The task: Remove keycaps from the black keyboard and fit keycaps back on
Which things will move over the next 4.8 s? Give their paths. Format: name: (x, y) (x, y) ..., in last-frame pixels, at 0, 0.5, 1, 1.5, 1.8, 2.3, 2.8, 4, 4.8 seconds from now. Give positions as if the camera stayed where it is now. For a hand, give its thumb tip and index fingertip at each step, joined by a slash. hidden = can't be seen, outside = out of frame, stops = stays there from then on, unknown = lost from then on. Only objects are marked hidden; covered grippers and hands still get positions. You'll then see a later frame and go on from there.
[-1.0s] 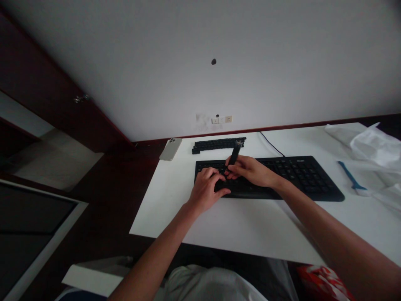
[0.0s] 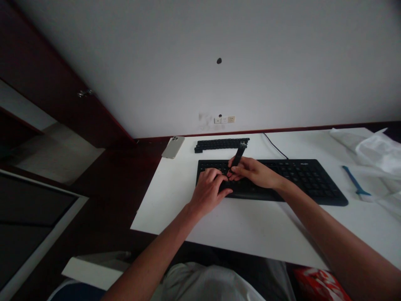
black pen-shaped prying tool: (239, 154) (234, 162) (236, 166) (241, 165) (243, 163) (245, 153) (243, 154) (243, 163) (256, 148)
left hand: (232, 192)/(228, 181) (223, 183)/(222, 179) (225, 186)/(223, 179) (228, 190)/(231, 184) (227, 190)/(231, 184) (229, 188)/(231, 182) (236, 191)/(233, 181) (234, 192)/(237, 184) (233, 187)/(236, 181)
right hand: (231, 170)/(229, 168) (230, 176)/(226, 174) (232, 178)/(227, 177) (235, 177)/(227, 175) (238, 177)/(232, 175) (238, 165)/(235, 163) (237, 167)/(233, 165) (239, 177)/(234, 177) (247, 160)/(244, 158)

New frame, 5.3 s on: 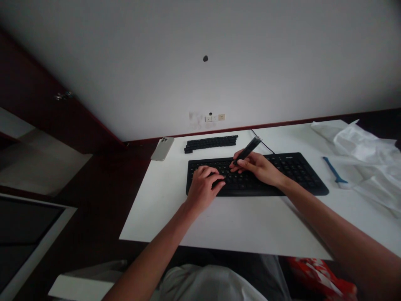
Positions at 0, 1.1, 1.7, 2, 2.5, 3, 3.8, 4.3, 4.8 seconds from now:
black pen-shaped prying tool: (247, 150) (241, 156) (241, 156) (240, 156) (236, 167) (245, 160) (236, 164) (249, 162) (247, 151)
left hand: (224, 182)/(225, 178) (231, 189)/(228, 179) (231, 189)/(228, 179) (231, 189)/(228, 179) (229, 191)/(232, 183) (229, 191)/(232, 182) (228, 191)/(231, 183) (228, 191)/(233, 182) (238, 193)/(234, 178)
right hand: (237, 161)/(234, 158) (233, 168)/(231, 165) (233, 169)/(231, 166) (233, 170)/(230, 167) (232, 179)/(227, 179) (238, 173)/(232, 171) (232, 176)/(226, 176) (240, 175)/(234, 174) (240, 164)/(236, 163)

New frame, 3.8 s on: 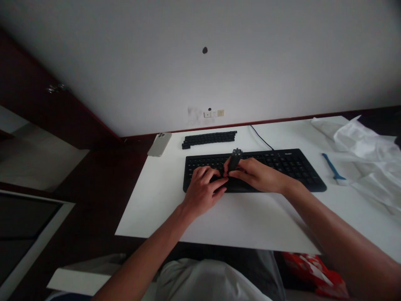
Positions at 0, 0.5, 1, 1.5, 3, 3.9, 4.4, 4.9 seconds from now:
black pen-shaped prying tool: (234, 161) (247, 158) (245, 147) (244, 148) (248, 157) (250, 148) stops
left hand: (225, 188)/(229, 179) (226, 188)/(230, 178) (236, 190)/(232, 174) (237, 191)/(233, 176) (234, 190)/(236, 178) (243, 191)/(238, 174) (243, 192)/(239, 176) (242, 191)/(241, 176)
right hand: (230, 173)/(223, 172) (238, 172)/(232, 170) (238, 161)/(234, 159) (237, 164)/(234, 161) (240, 173)/(235, 170) (243, 163)/(240, 160) (242, 165)/(240, 162) (242, 168)/(239, 164)

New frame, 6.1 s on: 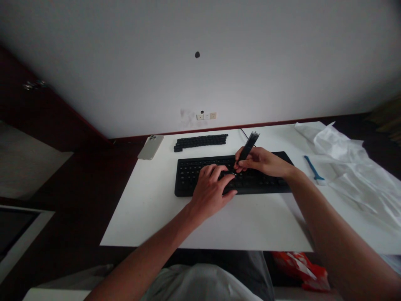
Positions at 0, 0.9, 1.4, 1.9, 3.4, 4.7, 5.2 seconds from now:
black pen-shaped prying tool: (247, 149) (251, 155) (247, 160) (257, 162) (263, 153) (255, 164) (266, 162)
left hand: (236, 192)/(236, 177) (240, 193)/(235, 178) (237, 192)/(236, 180) (237, 193)/(239, 181) (249, 186)/(241, 177) (242, 187)/(241, 184) (242, 187)/(243, 183)
right hand: (239, 164)/(236, 161) (240, 170)/(239, 167) (238, 176)/(236, 173) (244, 177)/(240, 174) (248, 164)/(248, 160) (245, 177)/(240, 175) (253, 176)/(247, 174)

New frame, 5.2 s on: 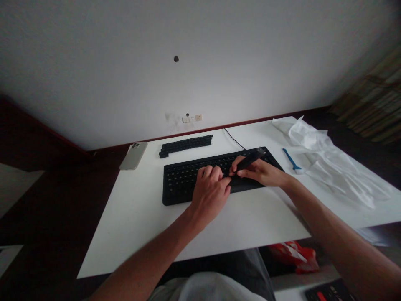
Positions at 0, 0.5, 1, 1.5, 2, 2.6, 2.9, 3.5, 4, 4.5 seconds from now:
black pen-shaped prying tool: (249, 160) (258, 143) (241, 154) (241, 159) (233, 159) (229, 160) stops
black keycap: hidden hidden hidden hidden hidden hidden hidden (173, 189) (178, 158) (180, 157)
left hand: (230, 186)/(231, 182) (224, 181)/(224, 173) (225, 180)/(223, 178) (226, 181)/(223, 177) (226, 179)/(223, 169) (166, 152)/(167, 157) (162, 151)/(166, 157) (152, 147)/(158, 156) (147, 147)/(154, 154) (148, 147)/(155, 154)
right hand: (238, 175)/(233, 173) (244, 153)/(241, 150) (243, 159)/(239, 154) (239, 165)/(235, 156) (230, 179)/(227, 177) (229, 176)/(225, 174) (219, 174)/(214, 171) (180, 189)/(174, 188) (183, 159)/(179, 159) (185, 158)/(186, 158)

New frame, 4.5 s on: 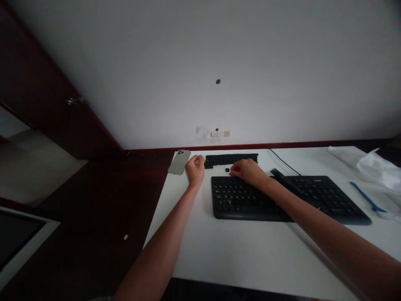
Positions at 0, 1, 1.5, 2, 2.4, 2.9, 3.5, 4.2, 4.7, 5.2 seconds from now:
black keycap: (227, 170) (216, 167) stops
black keycap: hidden hidden (234, 198) (230, 170) (230, 170) (220, 168) stops
black keycap: hidden hidden hidden hidden hidden hidden hidden (238, 169) (233, 169) (230, 170)
right hand: (231, 172)/(231, 172) (223, 175)/(223, 176) (236, 199)/(233, 197) (232, 171)/(229, 169) (234, 172)/(233, 171) (223, 168)/(223, 168) (233, 181)/(231, 180) (240, 173)/(237, 171) (239, 173)/(239, 171) (234, 173)/(231, 170)

